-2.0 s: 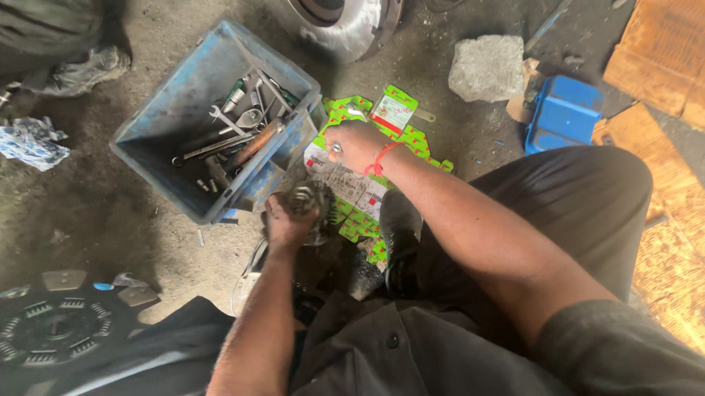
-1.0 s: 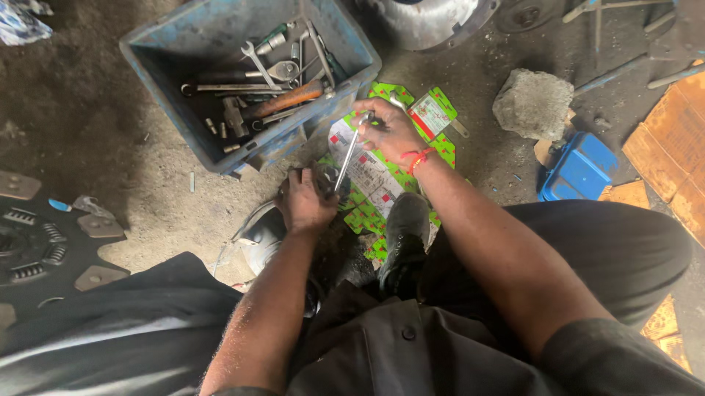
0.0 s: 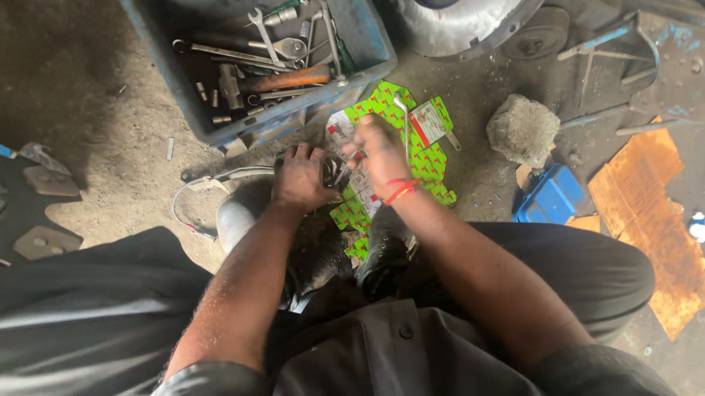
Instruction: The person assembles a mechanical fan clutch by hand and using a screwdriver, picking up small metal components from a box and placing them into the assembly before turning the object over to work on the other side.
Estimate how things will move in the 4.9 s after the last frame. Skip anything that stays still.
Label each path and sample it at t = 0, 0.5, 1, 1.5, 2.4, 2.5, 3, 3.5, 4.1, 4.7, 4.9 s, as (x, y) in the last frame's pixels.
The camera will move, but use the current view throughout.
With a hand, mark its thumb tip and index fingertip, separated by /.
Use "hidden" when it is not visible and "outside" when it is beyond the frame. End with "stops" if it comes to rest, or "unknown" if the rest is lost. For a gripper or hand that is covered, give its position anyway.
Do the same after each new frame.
small ring spanner: (348, 167) (347, 164) (332, 165) (335, 155) (340, 151) (330, 150) (322, 154) (323, 163) (332, 159) (309, 155) (306, 163)
long ring spanner: (405, 137) (405, 137) (405, 137) (405, 137) (405, 225) (361, 172) (359, 171) (355, 183) (430, 169) (409, 170) (409, 170)
left hand: (337, 199)/(320, 148) (336, 192)/(324, 148) (331, 190)/(321, 158) (331, 187)/(325, 147) (334, 183)/(325, 155) (332, 181)/(322, 156) (345, 171)/(326, 130) (338, 179)/(324, 152) (341, 184)/(328, 147) (318, 162)/(324, 146) (325, 166)/(325, 150)
right hand: (368, 117)/(361, 136) (372, 114)/(365, 137) (335, 123)/(331, 139) (420, 156)/(429, 151) (395, 211)/(399, 206) (392, 214)/(394, 212) (386, 200)/(395, 206) (377, 214)/(380, 209) (420, 177)/(437, 165) (299, 158)/(305, 159) (296, 167)/(300, 166)

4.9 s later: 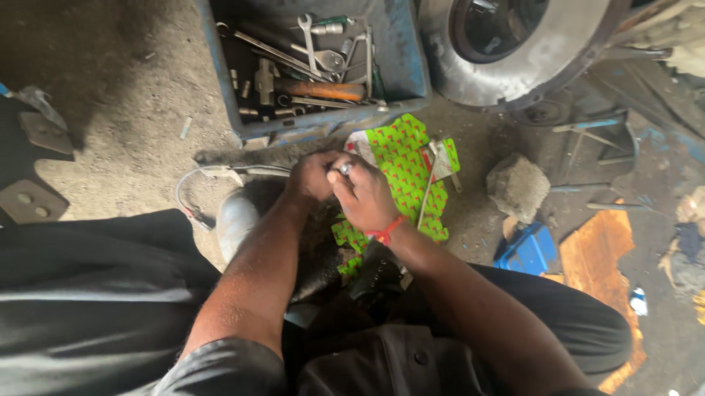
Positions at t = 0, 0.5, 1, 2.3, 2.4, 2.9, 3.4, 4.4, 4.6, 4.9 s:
finned metal fan clutch with cable: (328, 187) (343, 185) (346, 190) (349, 180) (349, 182) (348, 183) (351, 180) stops
small ring spanner: (344, 172) (341, 216) (366, 224) (353, 205) (351, 212) (378, 187) (409, 158) (410, 159) (402, 160) (398, 163)
left hand: (346, 176)/(348, 159) (353, 162)/(352, 150) (355, 160)/(353, 154) (361, 152)/(355, 149) (360, 156)/(356, 153) (358, 157)/(350, 154) (359, 150)/(355, 149) stops
right hand: (334, 173)/(337, 173) (323, 257)/(313, 246) (346, 255)/(349, 254) (334, 251)/(325, 239) (332, 256)/(332, 249) (327, 261)/(323, 252) (448, 130)/(430, 137) (438, 126)/(419, 140) (432, 130)/(416, 143) (419, 138)/(411, 139)

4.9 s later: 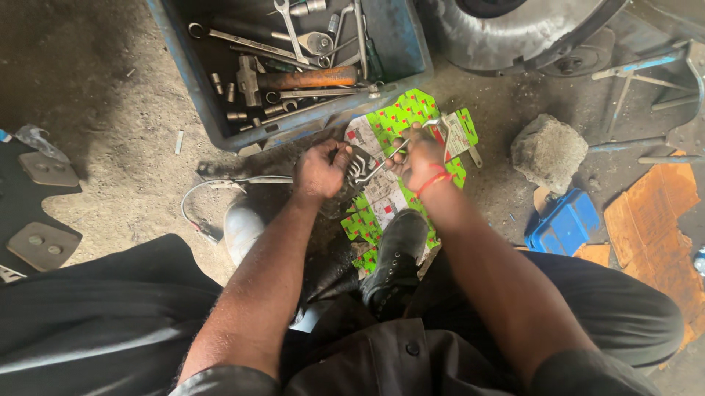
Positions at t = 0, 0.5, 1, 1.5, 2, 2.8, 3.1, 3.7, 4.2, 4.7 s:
finned metal fan clutch with cable: (345, 176) (345, 178) (349, 176) (339, 183) (343, 191) (357, 174) stops
small ring spanner: (391, 155) (353, 205) (353, 210) (385, 160) (340, 221) (356, 234) stops
left hand: (349, 148)/(344, 146) (349, 149)/(345, 148) (364, 179)/(340, 138) (356, 179)/(335, 150) (362, 170)/(355, 154) (361, 165)/(364, 153) (360, 164)/(364, 151) (376, 172)/(361, 148) stops
right hand: (410, 126)/(403, 128) (340, 244)/(342, 237) (348, 246)/(347, 239) (378, 165)/(379, 160) (327, 284)/(328, 271) (360, 182)/(369, 181) (359, 182)/(364, 180) (366, 181)/(365, 179) (365, 183)/(366, 183) (367, 185)/(367, 189)

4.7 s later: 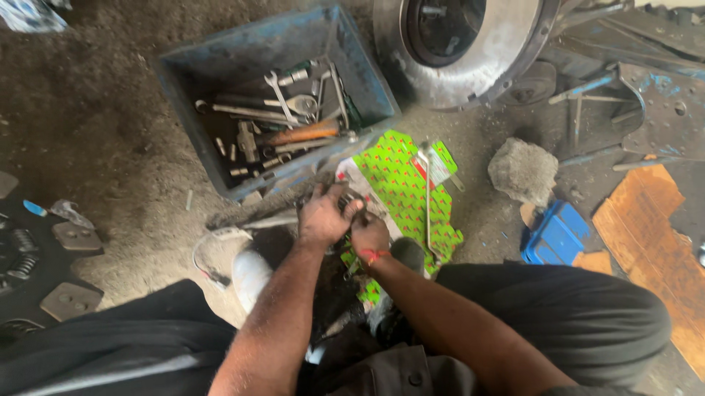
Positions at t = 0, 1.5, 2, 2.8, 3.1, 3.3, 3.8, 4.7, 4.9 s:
finned metal fan clutch with cable: (342, 211) (343, 210) (344, 209) (335, 221) (330, 229) (327, 229) stops
small ring spanner: (351, 267) (351, 267) (351, 267) (351, 267) (351, 267) (351, 267) (350, 267) (369, 210) (370, 207)
left hand: (362, 204)/(342, 184) (358, 204)/(342, 182) (361, 203)/(342, 182) (359, 216)/(335, 204) (336, 229)/(327, 195) (326, 225)/(324, 192) (317, 200)/(318, 199) (322, 200)/(317, 200) (322, 211)/(322, 192)
right hand: (355, 217)/(356, 222) (353, 215)/(357, 212) (351, 220)/(354, 214) (346, 254)/(356, 234) (348, 228)/(350, 208) (352, 223)/(342, 202) (358, 248)/(354, 242) (370, 205)/(368, 208) (372, 207)/(363, 207)

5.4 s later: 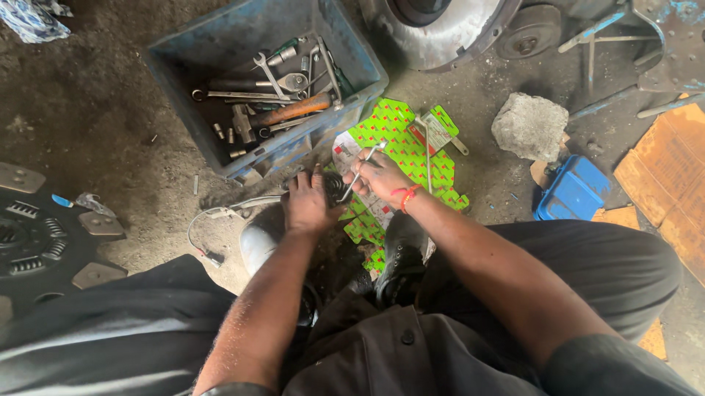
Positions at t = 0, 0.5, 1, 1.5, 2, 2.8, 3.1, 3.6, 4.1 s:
small ring spanner: (361, 172) (359, 166) (358, 164) (354, 168) (342, 171) (277, 200) (267, 202) (286, 186) (313, 155)
long ring spanner: (428, 168) (428, 168) (433, 164) (503, 168) (478, 176) (341, 243) (415, 166) (423, 179) (409, 184)
left hand: (344, 212)/(313, 162) (341, 204)/(316, 164) (340, 200)/(319, 163) (337, 204)/(316, 169) (341, 200)/(313, 171) (336, 194)/(310, 165) (342, 198)/(311, 170) (285, 194)/(275, 184) (311, 167)/(308, 162)
right hand: (356, 165)/(356, 170) (354, 160)/(349, 162) (432, 191)/(448, 187) (463, 191)/(476, 183) (447, 188)/(455, 184) (382, 248)/(376, 244) (420, 194)/(418, 193) (438, 208)/(434, 196) (403, 176)/(402, 158)

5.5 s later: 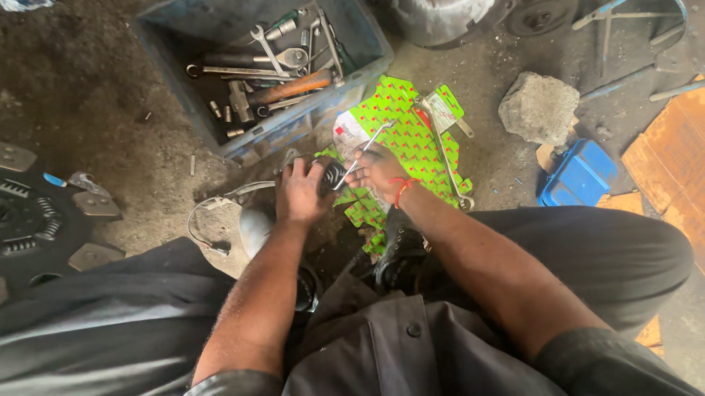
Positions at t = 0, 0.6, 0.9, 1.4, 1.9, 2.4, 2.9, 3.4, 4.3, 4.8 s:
finned metal fan clutch with cable: (322, 179) (322, 181) (319, 176) (316, 176) (313, 173) (317, 183) (320, 174) (320, 175) (326, 169) (328, 165)
small ring spanner: (362, 154) (366, 160) (355, 147) (348, 144) (346, 144) (326, 165) (325, 159) (330, 148) (305, 215) (342, 218)
long ring spanner: (444, 156) (444, 156) (444, 156) (444, 156) (442, 147) (422, 182) (389, 159) (388, 164) (386, 173) (386, 173)
left hand: (334, 196)/(326, 158) (329, 190)/(324, 157) (333, 189)/(311, 154) (334, 189)/(319, 155) (330, 187)/(313, 153) (333, 187)/(311, 164) (335, 187)/(315, 163) (342, 189)/(317, 159) (324, 158)/(330, 147) (348, 166)/(320, 142)
right hand: (359, 151)/(355, 153) (363, 149)/(360, 150) (357, 138)/(354, 139) (357, 140)/(351, 138) (439, 180)/(444, 171) (437, 203)/(427, 195) (419, 182)/(413, 176) (333, 93)/(321, 118) (302, 228)/(299, 213) (341, 260)/(345, 252)

